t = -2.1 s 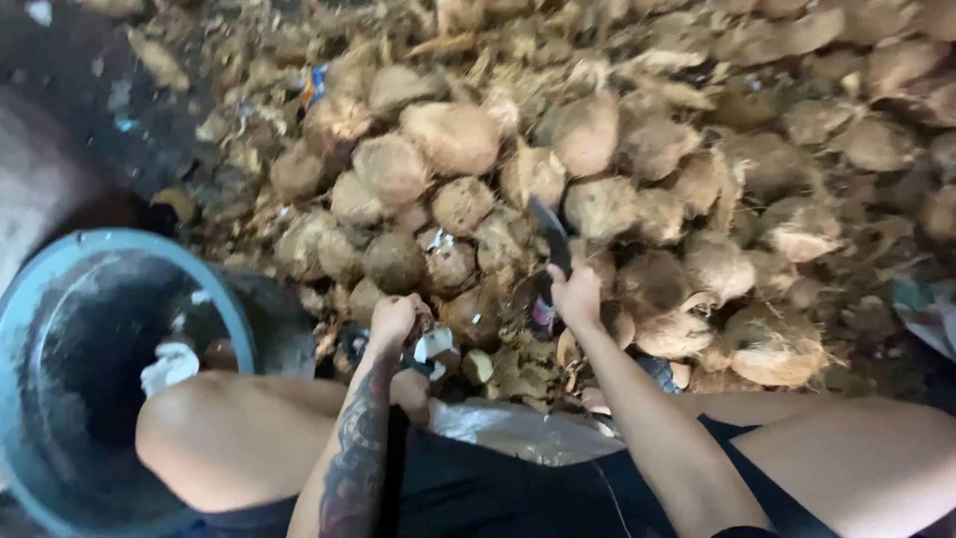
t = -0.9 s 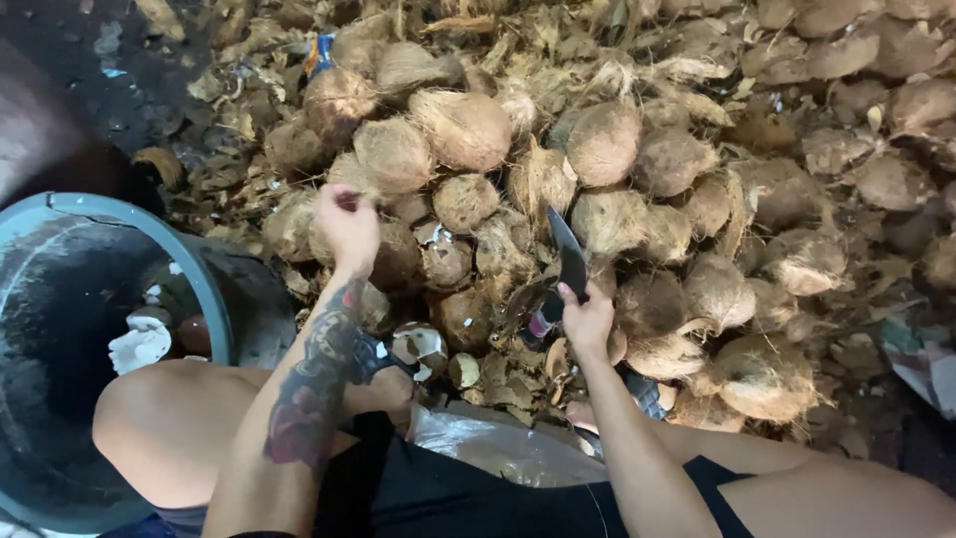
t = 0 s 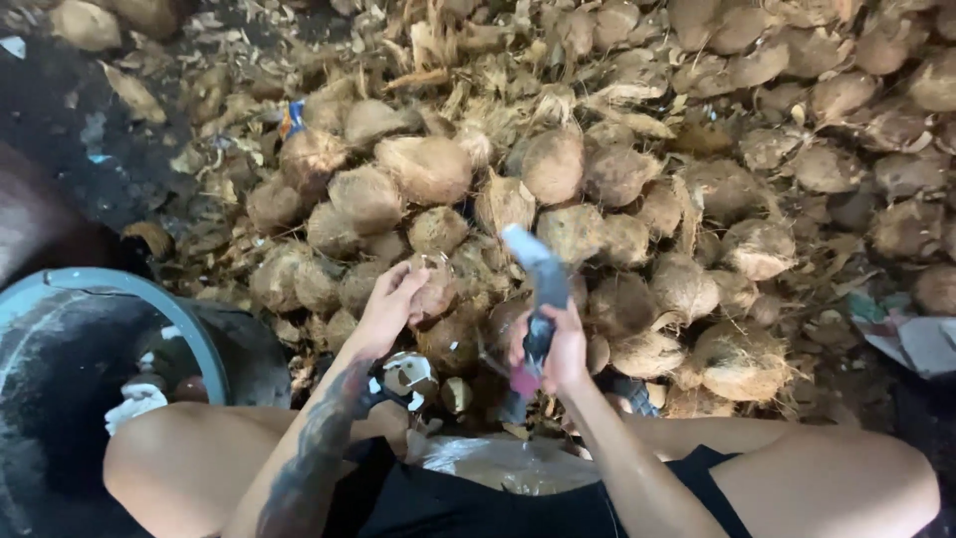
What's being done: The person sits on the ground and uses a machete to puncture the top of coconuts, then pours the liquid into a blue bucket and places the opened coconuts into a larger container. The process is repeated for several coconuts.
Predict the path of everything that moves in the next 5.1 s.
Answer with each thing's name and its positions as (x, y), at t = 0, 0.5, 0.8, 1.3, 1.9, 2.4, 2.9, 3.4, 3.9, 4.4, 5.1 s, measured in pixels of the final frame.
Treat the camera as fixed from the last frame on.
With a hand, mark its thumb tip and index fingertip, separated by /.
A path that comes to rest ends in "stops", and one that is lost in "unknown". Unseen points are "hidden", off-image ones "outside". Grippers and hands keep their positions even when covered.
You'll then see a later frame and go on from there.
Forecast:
curved machete: (545, 299) (476, 361) (487, 394) (512, 400) (536, 364) (511, 336) (495, 364) (519, 346) (494, 350) (581, 313) (515, 315)
cracked coconut piece: (429, 287) (435, 335) (437, 335) (446, 347) (454, 342) (484, 373) (479, 370) (483, 356) (476, 353) (492, 356) (496, 361)
left hand: (426, 270)/(422, 285) (445, 337)/(451, 319) (442, 339)/(447, 326) (450, 334)/(427, 342) (447, 335)/(434, 337) (505, 370)/(500, 356) (501, 362)/(489, 360) (496, 356)/(488, 349) (497, 347)/(493, 319) (500, 361)/(484, 357) (506, 374)/(500, 365)
right hand: (541, 308)/(543, 310) (519, 401)/(507, 392) (523, 431)/(509, 411) (540, 423)/(525, 412) (523, 378)/(520, 380) (512, 361)/(508, 349) (525, 393)/(522, 381) (537, 386)/(538, 382) (519, 379)/(520, 371) (571, 347)/(563, 354) (516, 345)/(520, 356)

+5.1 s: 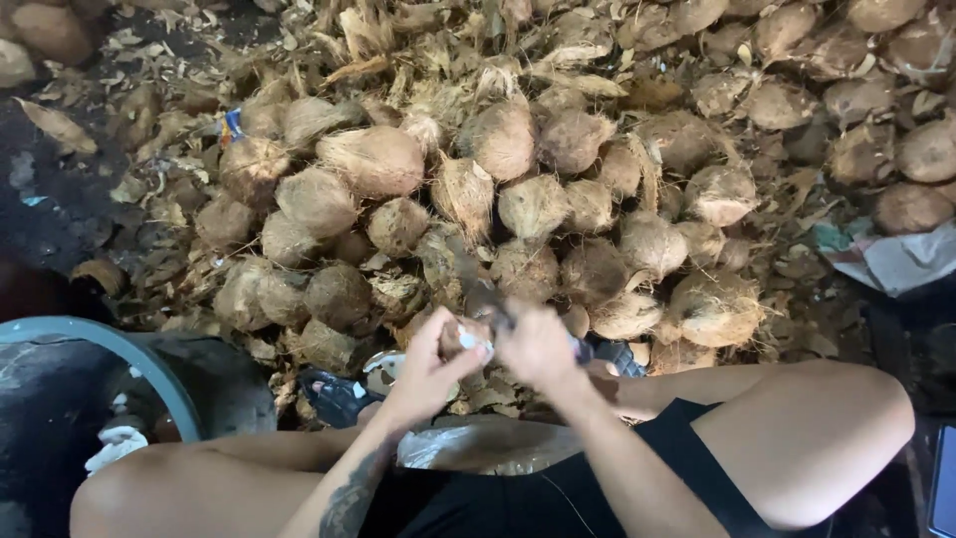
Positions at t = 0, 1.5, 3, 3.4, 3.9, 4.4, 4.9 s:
curved machete: (484, 293) (485, 275) (405, 352) (448, 340) (580, 286) (570, 280) (503, 314)
cracked coconut piece: (466, 341) (378, 337) hidden hidden hidden hidden hidden
small shell shard with white meat: hidden hidden hidden hidden hidden (391, 278) (468, 350)
left hand: (480, 352)/(473, 345) (389, 347)/(370, 322) (342, 378)/(333, 386) (351, 343)/(352, 336) (388, 268)/(382, 259) (389, 284)/(397, 264) (461, 367)/(437, 351)
right hand: (490, 323)/(495, 332) (483, 301)/(487, 302) (418, 394)/(418, 383) (428, 352)/(434, 351) (569, 293)/(562, 321) (539, 296)/(537, 302) (458, 355)/(474, 322)

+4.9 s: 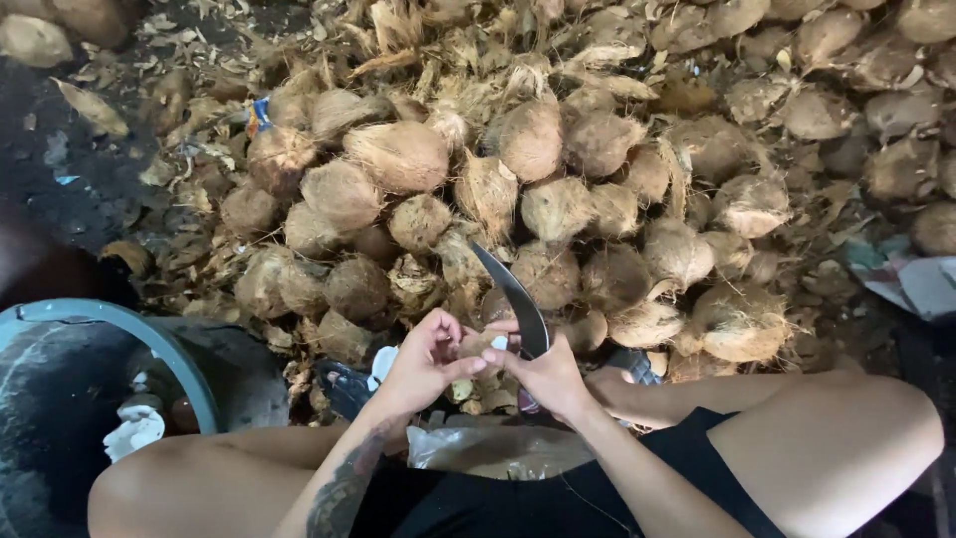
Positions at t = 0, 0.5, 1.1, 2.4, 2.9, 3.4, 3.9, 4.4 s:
curved machete: (523, 311) (534, 288) (631, 201) (633, 222) stops
stack of white coconut meat: (385, 366) (385, 366) (385, 366) (388, 367) (428, 323) (284, 260) outside (192, 456)
small shell shard with white meat: (484, 345) (451, 334) hidden hidden hidden hidden hidden hidden
left hand: (476, 362)/(453, 344) (461, 355)/(449, 315) (383, 361)/(379, 347) (372, 377)/(357, 375) (385, 311)/(374, 302) (252, 270)/(250, 266) (15, 437)/outside (200, 478)/(205, 482)
right hand: (474, 350)/(491, 318) (527, 339)/(526, 314) (610, 243)/(624, 211) (421, 355)/(401, 336) (460, 320)/(449, 292) (346, 252)/(328, 206) outside (201, 402)/(205, 395)

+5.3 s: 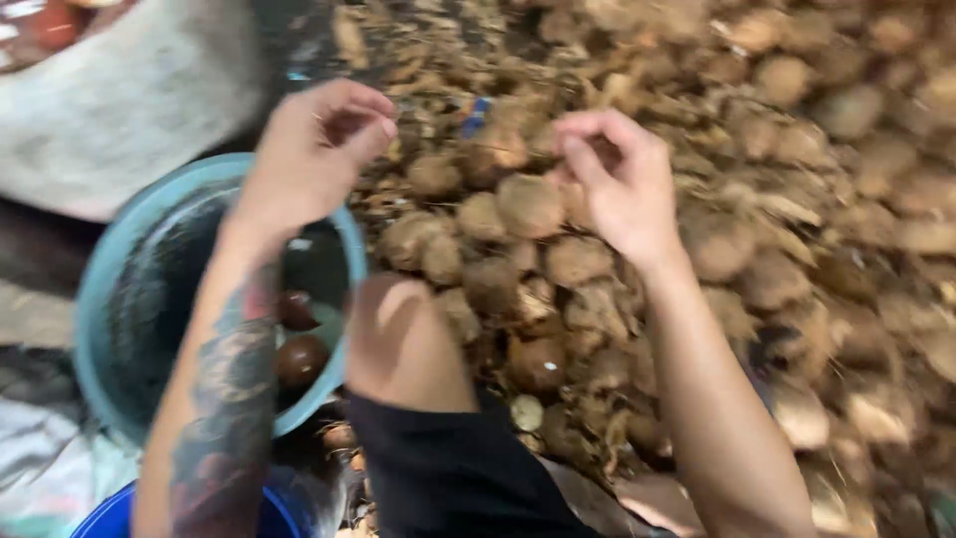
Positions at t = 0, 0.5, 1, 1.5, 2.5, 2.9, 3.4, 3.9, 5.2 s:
curved machete: (765, 359) (765, 359) (765, 359) (810, 373) (728, 343) (893, 392) (843, 370) (790, 531) (616, 425)
round brown coconut: (490, 282) (490, 282) (495, 278) (537, 280) (592, 397) (565, 363) (528, 338) (522, 338) (531, 339)
left hand: (393, 128)/(393, 120) (510, 300)/(460, 280) (528, 291)/(476, 266) (544, 276)/(528, 235) (607, 430)/(622, 368) (578, 371)/(596, 326) (518, 300)/(536, 314) (516, 308)/(533, 318) (514, 291)/(546, 309)
right hand: (570, 137)/(559, 135) (695, 373)/(721, 372) (741, 385)/(778, 376) (760, 392)/(773, 397) (657, 357)/(673, 361) (824, 359)/(853, 367) (747, 380)/(784, 375) (667, 449)/(653, 494) (601, 479)/(607, 479)

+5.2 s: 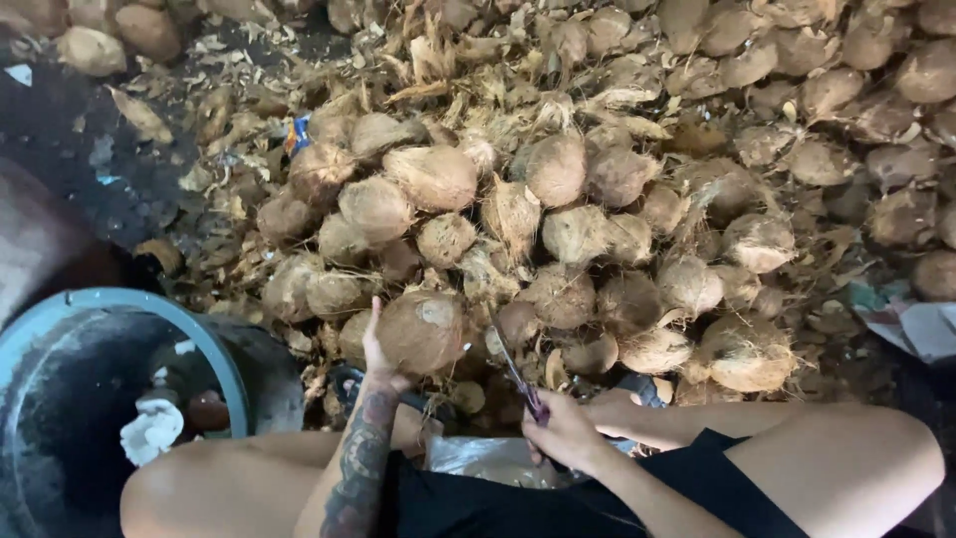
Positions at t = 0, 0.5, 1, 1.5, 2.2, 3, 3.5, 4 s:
curved machete: (518, 377) (516, 396) (494, 388) (495, 381) (509, 376) (607, 337) (523, 358) (499, 366)
left hand: (373, 299)/(422, 298) (401, 308)/(428, 308) (406, 313)/(436, 314) (400, 309)/(428, 311) (383, 304)/(426, 303) (404, 312)/(426, 312) (386, 308)/(420, 302) (389, 316)/(420, 308)
right hand: (525, 430)/(527, 429) (518, 441)/(521, 442) (514, 445)/(514, 449) (506, 434)/(511, 395) (518, 435)/(524, 442) (526, 422)/(530, 421) (520, 423)/(526, 406) (518, 436)/(524, 436)

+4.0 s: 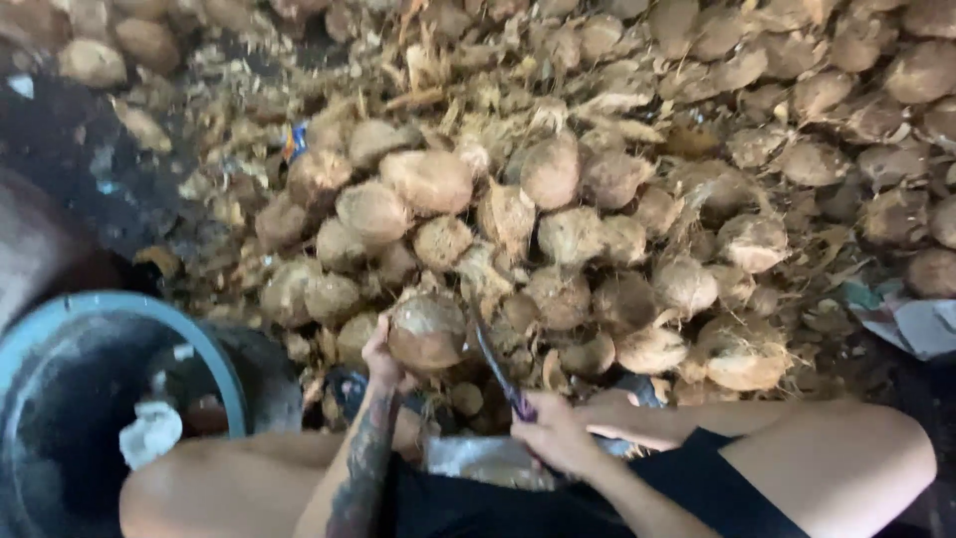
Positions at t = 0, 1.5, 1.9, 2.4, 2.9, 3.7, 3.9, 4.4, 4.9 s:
curved machete: (497, 363) (544, 343) (496, 378) (501, 394) (544, 331) (669, 486) (506, 391) (495, 398) (535, 438)
round brown coconut: (427, 330) (432, 347) (434, 354) (435, 349) (427, 344) (435, 353) stops
left hand: (388, 316)/(419, 308) (405, 319)/(426, 321) (413, 320)/(437, 325) (402, 309)/(432, 313) (383, 318)/(428, 313) (410, 324)/(439, 328) (410, 324)/(439, 320) (402, 331)/(430, 318) (411, 321)/(429, 325)
right hand: (516, 431)/(522, 432) (521, 451)/(527, 459) (515, 440)/(521, 445) (513, 452)/(523, 460) (538, 454)/(545, 444) (529, 423)/(530, 446) (510, 447)/(519, 451) (509, 447)/(513, 443) (475, 397)/(478, 395)

